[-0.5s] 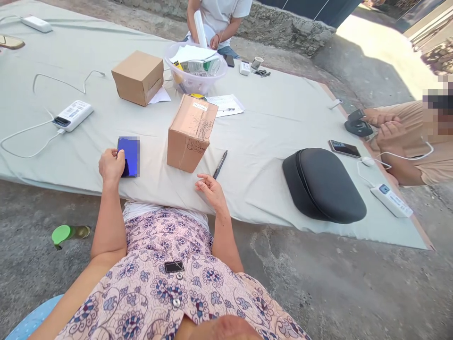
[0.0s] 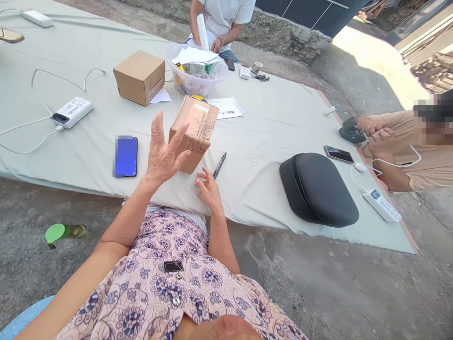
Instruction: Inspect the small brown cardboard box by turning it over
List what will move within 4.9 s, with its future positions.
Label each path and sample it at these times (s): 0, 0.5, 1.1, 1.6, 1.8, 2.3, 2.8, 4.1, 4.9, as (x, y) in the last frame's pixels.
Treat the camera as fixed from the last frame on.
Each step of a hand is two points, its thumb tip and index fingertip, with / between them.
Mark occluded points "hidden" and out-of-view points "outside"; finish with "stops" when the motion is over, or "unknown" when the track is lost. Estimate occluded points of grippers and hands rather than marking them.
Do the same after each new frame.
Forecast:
small taped brown cardboard box: (193, 133) (183, 134) (189, 145) (191, 146) (191, 146) (190, 146) (188, 144) (193, 145) (192, 145)
left hand: (192, 152)/(182, 127) (174, 142)/(165, 129) (174, 151)/(157, 134) (189, 154)/(164, 134) (187, 154)/(164, 133) (169, 151)/(161, 140) (159, 160)/(161, 150) (192, 160)/(160, 142) (168, 149)/(161, 145)

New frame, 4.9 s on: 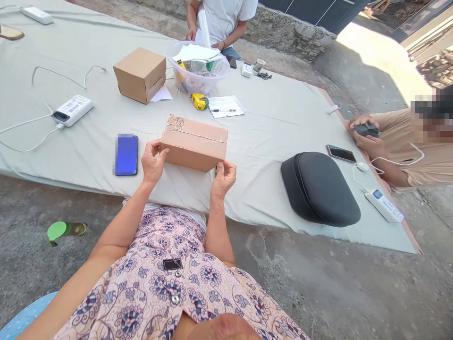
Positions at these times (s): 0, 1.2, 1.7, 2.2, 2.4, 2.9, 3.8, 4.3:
left hand: (169, 147)/(162, 143) (159, 157)/(160, 156) (159, 158)/(160, 157) (160, 159)/(160, 157) (159, 159)/(159, 158) (164, 155)/(159, 151) (191, 164)/(160, 141) (180, 156)/(160, 139)
right hand: (222, 162)/(220, 163) (217, 171)/(213, 167) (222, 173)/(224, 167) (208, 172)/(208, 166) (208, 171)/(208, 167) (214, 167)/(214, 166) (201, 165)/(218, 161) (219, 167)/(220, 160)

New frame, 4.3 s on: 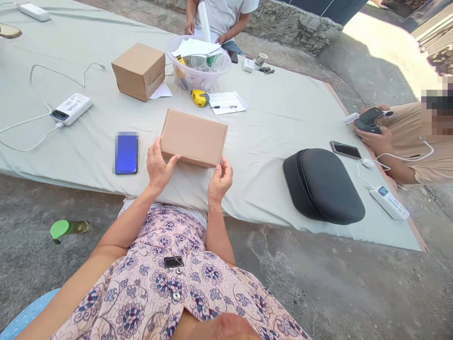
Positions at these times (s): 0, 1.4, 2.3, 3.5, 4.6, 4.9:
small taped brown cardboard box: (193, 139) (189, 142) (189, 141) (189, 141) (190, 150) (189, 150)
left hand: (180, 154)/(159, 137) (164, 156)/(159, 153) (162, 158)/(158, 156) (155, 154)/(154, 155) (184, 163)/(156, 148) (182, 162)/(154, 152)
right hand: (220, 165)/(220, 158) (208, 168)/(210, 170) (209, 168)/(209, 170) (211, 167)/(210, 170) (197, 163)/(218, 164) (197, 164)/(217, 168)

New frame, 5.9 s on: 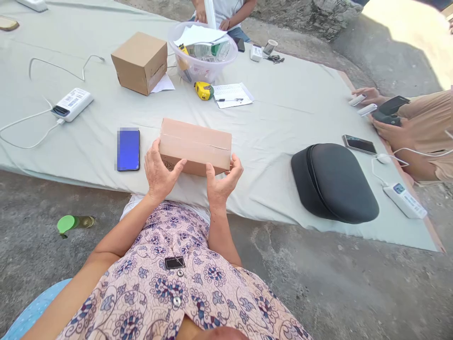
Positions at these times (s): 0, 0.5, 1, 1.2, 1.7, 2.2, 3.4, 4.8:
small taped brown cardboard box: (195, 147) (195, 147) (194, 146) (193, 144) (192, 144) (191, 142) (209, 144) (201, 140)
left hand: (185, 159)/(158, 139) (190, 158)/(159, 138) (172, 154)/(157, 137) (165, 156)/(159, 151) (161, 161)/(160, 161) (158, 161)/(159, 161) (191, 182)/(193, 183) (181, 149)/(188, 140)
right hand: (209, 163)/(231, 155) (209, 160)/(229, 154) (223, 167)/(222, 167) (216, 171)/(214, 171) (212, 173)/(211, 172) (212, 172)/(209, 171) (234, 170)/(232, 165) (230, 159)/(222, 151)

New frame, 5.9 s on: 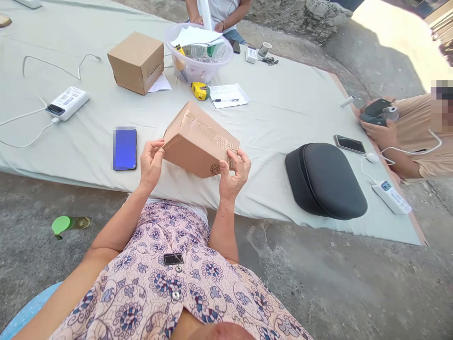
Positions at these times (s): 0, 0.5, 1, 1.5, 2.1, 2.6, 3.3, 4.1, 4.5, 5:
small taped brown cardboard box: (199, 141) (191, 147) (193, 149) (195, 154) (190, 150) (191, 159) (194, 147) (188, 147) (186, 146) (181, 142)
left hand: (163, 147)/(163, 146) (164, 147)/(160, 138) (162, 150)/(158, 144) (177, 156)/(161, 143) (184, 156)/(159, 141) (156, 142)/(158, 138) (172, 152)/(159, 128) (175, 153)/(154, 135) (171, 148)/(147, 127) (182, 158)/(172, 136)
right hand: (221, 160)/(226, 152) (205, 161)/(211, 152) (224, 155)/(234, 142) (216, 157)/(225, 161) (203, 161)/(214, 160) (233, 162)/(231, 162) (216, 161)/(235, 141) (204, 164)/(220, 146) (203, 168)/(214, 149) (193, 174)/(204, 154)

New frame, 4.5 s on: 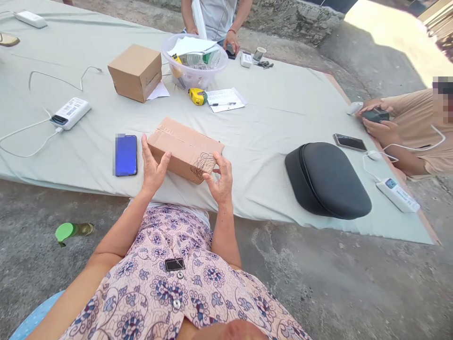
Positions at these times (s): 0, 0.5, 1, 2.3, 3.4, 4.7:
small taped brown cardboard box: (185, 150) (180, 147) (183, 144) (191, 144) stops
left hand: (170, 153)/(146, 134) (182, 162)/(172, 141) (191, 173)/(181, 148) (182, 167)/(187, 157) (166, 165)/(169, 159) (185, 166)/(179, 151)
right hand: (203, 171)/(213, 153) (193, 177)/(203, 158) (201, 171)/(203, 157) (203, 176)/(203, 177) (210, 170)/(210, 167) (208, 167)/(207, 165)

